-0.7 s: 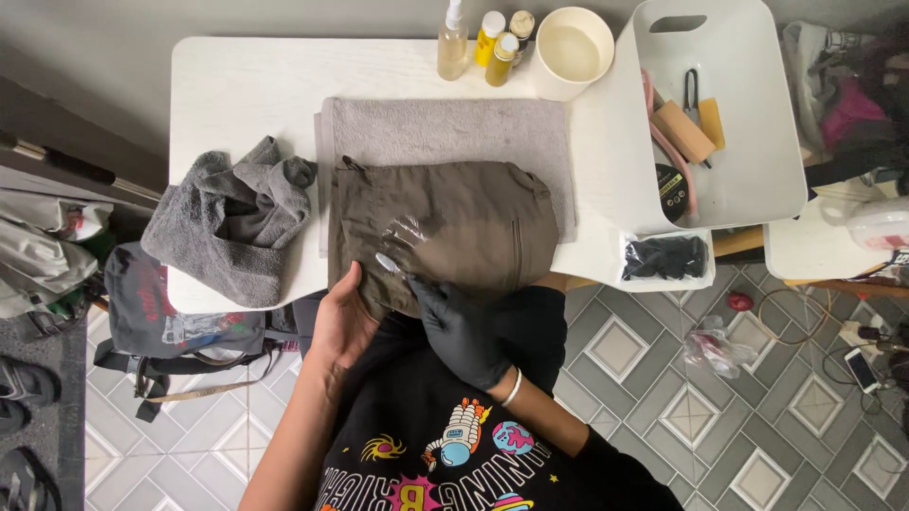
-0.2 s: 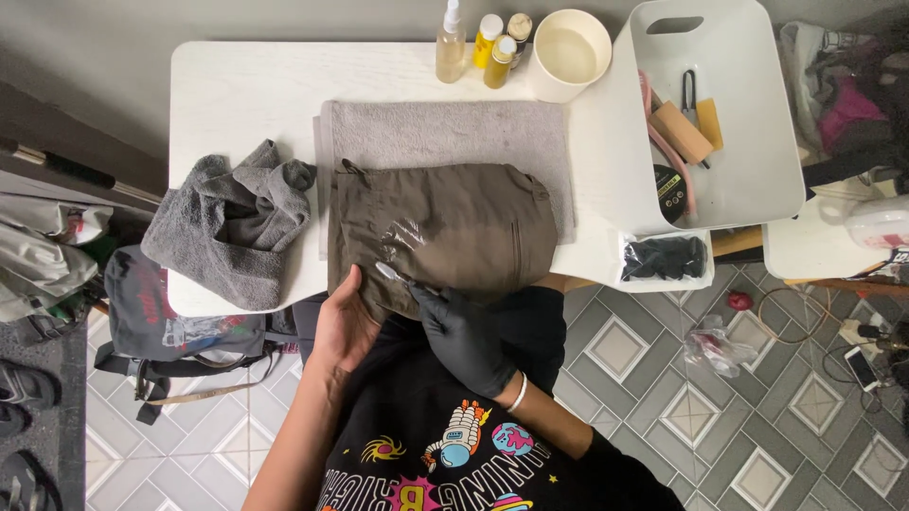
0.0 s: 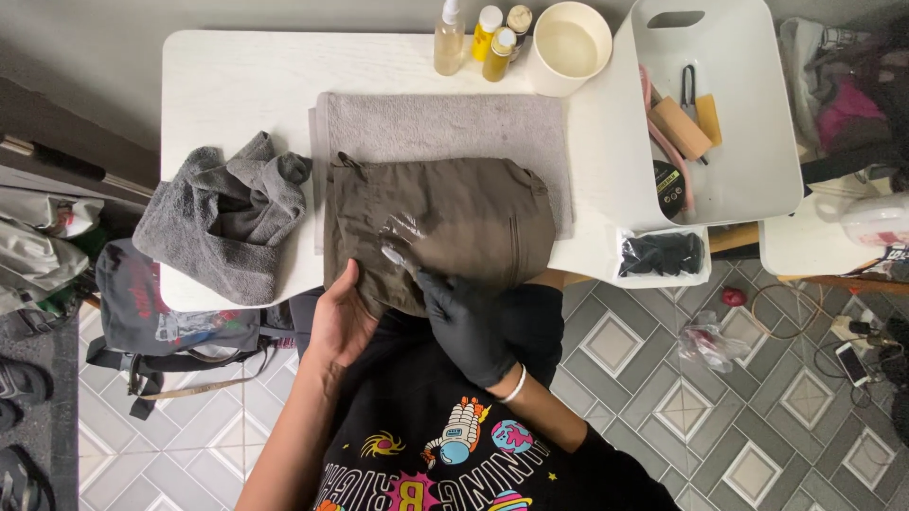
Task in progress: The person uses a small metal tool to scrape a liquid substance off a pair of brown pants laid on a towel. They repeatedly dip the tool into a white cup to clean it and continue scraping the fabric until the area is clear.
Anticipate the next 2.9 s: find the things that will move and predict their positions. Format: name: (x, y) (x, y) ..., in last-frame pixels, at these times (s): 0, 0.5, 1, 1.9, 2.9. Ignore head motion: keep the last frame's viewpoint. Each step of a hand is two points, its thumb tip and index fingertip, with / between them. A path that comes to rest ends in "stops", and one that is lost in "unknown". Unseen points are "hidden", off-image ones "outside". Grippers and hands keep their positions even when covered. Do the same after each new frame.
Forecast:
small toothbrush-like scrubbing tool: (405, 264) (404, 249) (406, 269) (398, 272) (400, 242)
right hand: (427, 286)/(416, 265) (438, 267)/(423, 248) (436, 301)/(423, 280) (429, 296)/(417, 286) (420, 270)/(408, 246)

